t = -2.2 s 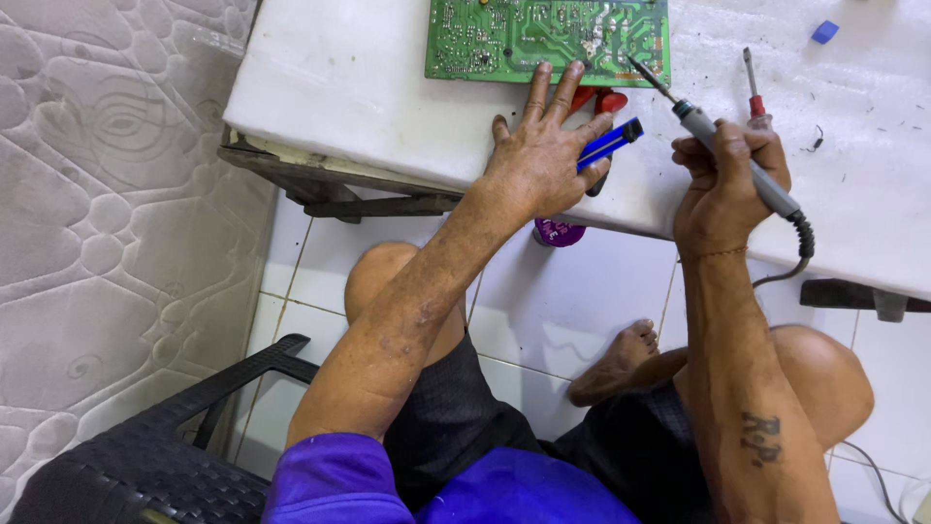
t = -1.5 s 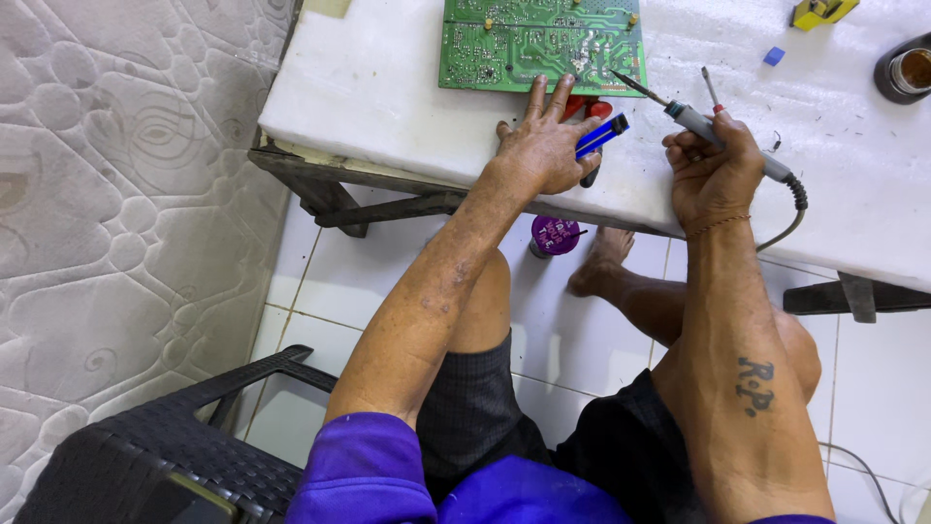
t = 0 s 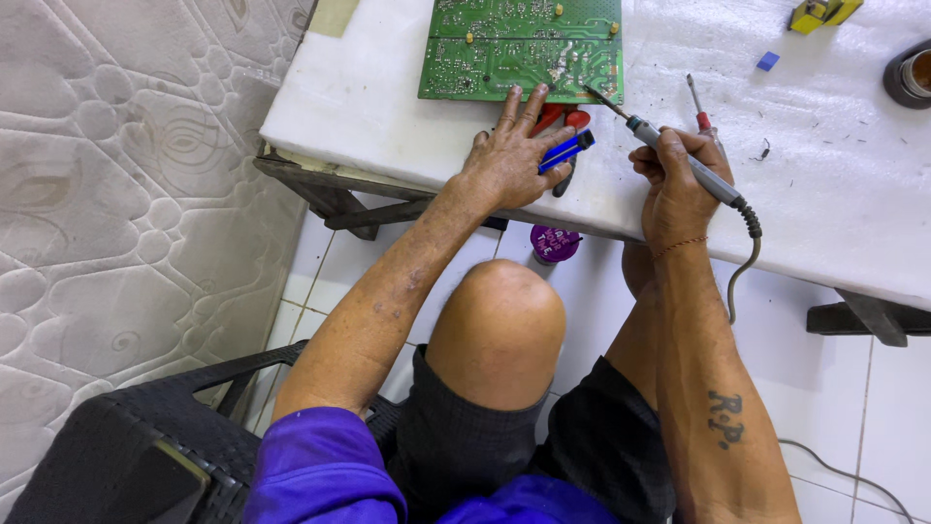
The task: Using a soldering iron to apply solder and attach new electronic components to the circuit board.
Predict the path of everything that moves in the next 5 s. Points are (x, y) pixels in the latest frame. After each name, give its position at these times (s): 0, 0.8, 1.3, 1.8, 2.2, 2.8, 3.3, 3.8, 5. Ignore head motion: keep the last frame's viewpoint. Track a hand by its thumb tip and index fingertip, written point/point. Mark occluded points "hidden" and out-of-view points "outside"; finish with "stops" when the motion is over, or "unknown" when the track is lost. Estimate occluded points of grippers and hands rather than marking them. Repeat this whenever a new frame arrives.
grey soldering iron: (673, 151) (670, 142) (661, 158) (658, 151) (656, 152) (660, 153) (668, 151) (660, 152) (653, 155)

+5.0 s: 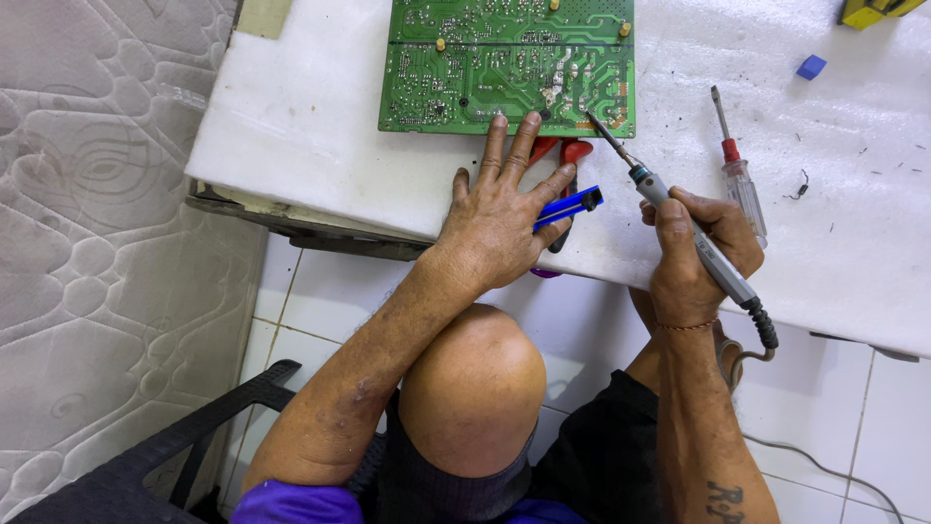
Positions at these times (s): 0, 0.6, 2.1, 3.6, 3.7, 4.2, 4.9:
grey soldering iron: (672, 215) (673, 213) (671, 213) (680, 213) (679, 212) (696, 205) (717, 177)
right hand: (671, 203)/(676, 199) (670, 200)/(674, 197) (671, 203)/(675, 199) (680, 201)/(682, 199) (680, 201)/(681, 199) (697, 190)/(697, 203) (719, 170)/(710, 167)

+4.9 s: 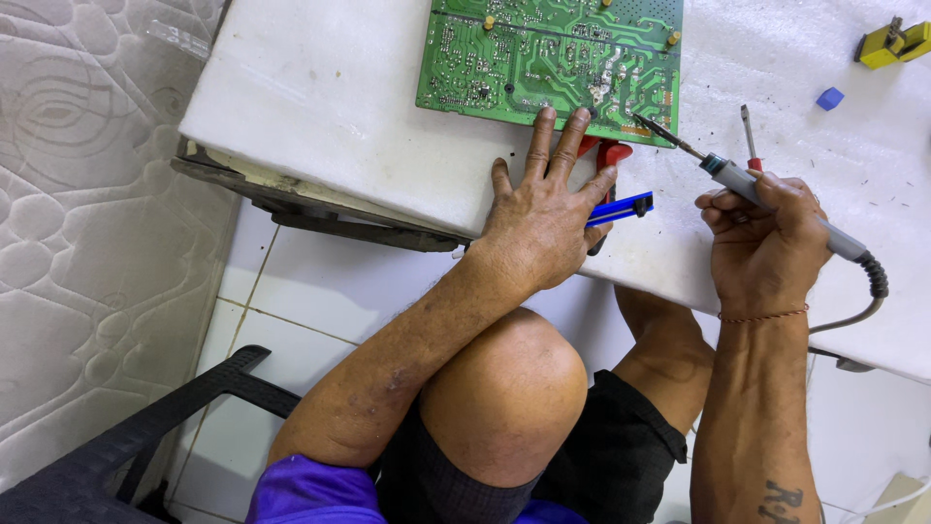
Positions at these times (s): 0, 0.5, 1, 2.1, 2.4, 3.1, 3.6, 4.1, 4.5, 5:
grey soldering iron: (759, 194) (745, 209) (730, 221) (736, 218) (731, 216) (702, 215) (712, 224) (723, 224) (728, 226) (757, 215)
blue and silver desoldering pump: (591, 218) (588, 219) (586, 218) (584, 218) (584, 217) (582, 218) (580, 217) (574, 218) (515, 172) (456, 169)
left hand: (605, 224)/(614, 168) (603, 225)/(616, 167) (604, 225)/(614, 168) (602, 223)/(616, 166) (605, 225)/(614, 167) (607, 225)/(614, 167) (604, 225)/(613, 169) (604, 224)/(614, 168) (570, 179)/(564, 117) (498, 188)/(480, 162)
right hand: (763, 187)/(753, 183) (752, 199)/(752, 216) (734, 206)/(729, 220) (740, 202)/(738, 219) (737, 201)/(732, 220) (700, 205)/(705, 199) (721, 214)/(716, 216) (733, 217)/(726, 208) (740, 219)/(736, 214) (787, 211)/(772, 229)

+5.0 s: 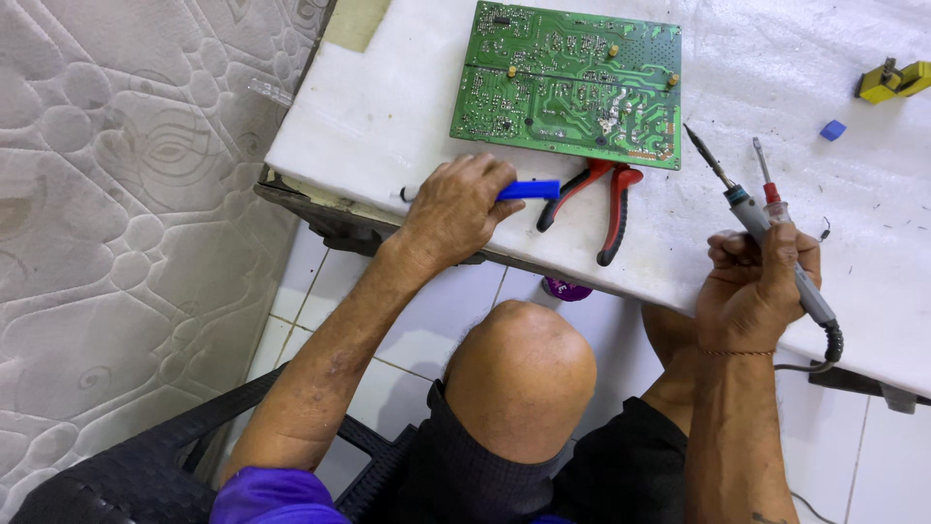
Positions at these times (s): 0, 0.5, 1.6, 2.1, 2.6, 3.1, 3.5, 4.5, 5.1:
grey soldering iron: (759, 229) (739, 233) (734, 237) (731, 235) (733, 237) (736, 238) (732, 238) (734, 246) (676, 240)
blue and silver desoldering pump: (487, 191) (416, 84) (401, 58) (427, 90) (412, 42) (457, 98) (461, 89) (467, 85) (467, 85)
left hand: (523, 206)/(508, 185) (445, 78)/(439, 76) (433, 64)/(439, 49) (425, 41)/(451, 108) (445, 27)/(444, 61) (490, 119)/(488, 90) (494, 125)/(484, 77) (742, 225)/(704, 274) (695, 226)/(678, 262)
right hand: (785, 223)/(775, 241) (757, 229)/(753, 242) (751, 231)/(750, 240) (747, 232)/(747, 238) (749, 232)/(752, 242) (749, 232)/(750, 239) (747, 232)/(750, 239) (731, 251)/(748, 268) (815, 293)/(823, 294)

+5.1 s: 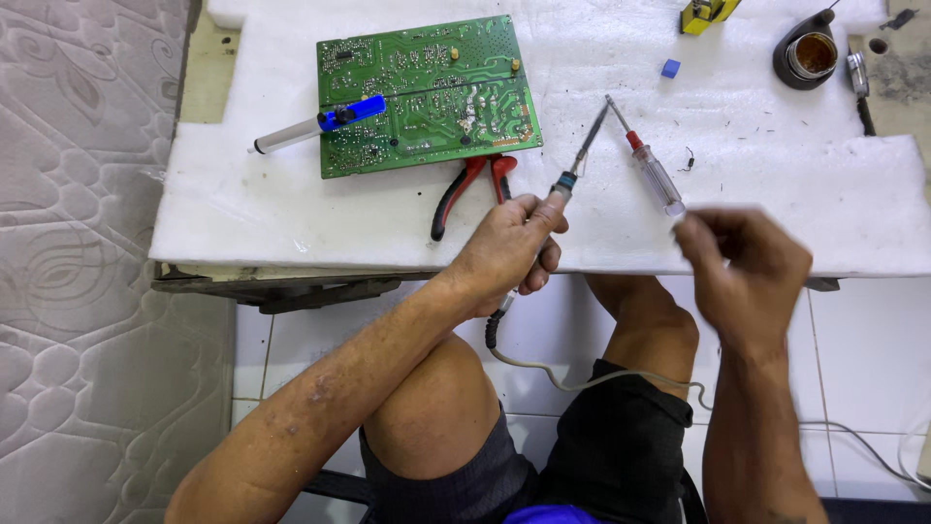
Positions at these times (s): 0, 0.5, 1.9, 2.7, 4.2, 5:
grey soldering iron: (550, 210) (541, 240) (570, 264) (560, 255) (572, 243) (600, 334)
screwdriver with clear and red handle: (640, 150) (667, 145) (688, 245) (715, 228) (714, 240) (745, 285)
left hand: (559, 193)/(561, 229) (557, 225)/(552, 240) (588, 246)/(576, 287) (578, 238)/(565, 277) (589, 230)/(579, 270) (622, 329)/(620, 325)
right hand: (682, 220)/(688, 219) (658, 161)/(677, 159) (681, 233)/(672, 239) (713, 217)/(702, 222) (719, 230)/(701, 235) (734, 279)/(732, 274)

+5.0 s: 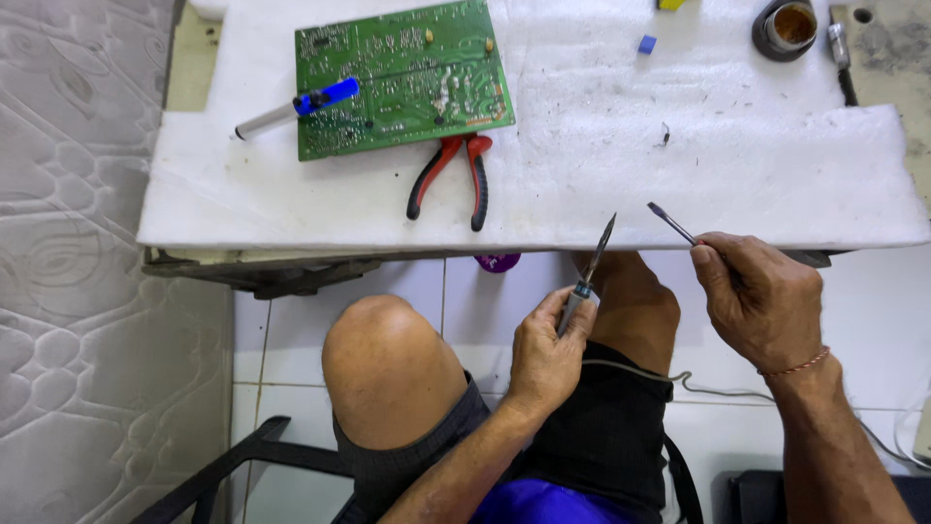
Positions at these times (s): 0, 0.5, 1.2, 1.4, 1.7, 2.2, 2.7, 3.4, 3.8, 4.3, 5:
grey soldering iron: (572, 307) (559, 321) (552, 320) (550, 320) (550, 320) (548, 323) (552, 326) (560, 325) (558, 322) (562, 324) (566, 327)
screwdriver with clear and red handle: (710, 253) (659, 281) (645, 282) (640, 278) (638, 284) (656, 270) (671, 244) (654, 269) (643, 291) (694, 236) (672, 264)
left hand: (591, 300)/(593, 298) (576, 312)/(569, 322) (570, 312)/(559, 323) (566, 313)/(555, 325) (567, 314)/(557, 320) (570, 319)/(555, 322) (566, 321)/(562, 325) (563, 315)/(570, 333) (557, 308)/(573, 331) (560, 314)/(579, 333) (563, 315)/(564, 330)
right hand: (700, 248)/(700, 243) (646, 278)/(647, 268) (629, 277)/(639, 276) (626, 276)/(633, 266) (625, 285)/(627, 275) (644, 270)/(646, 258) (658, 241)/(670, 237) (640, 270)/(643, 257) (626, 293)/(630, 281) (685, 229)/(689, 229) (661, 265)/(662, 255)

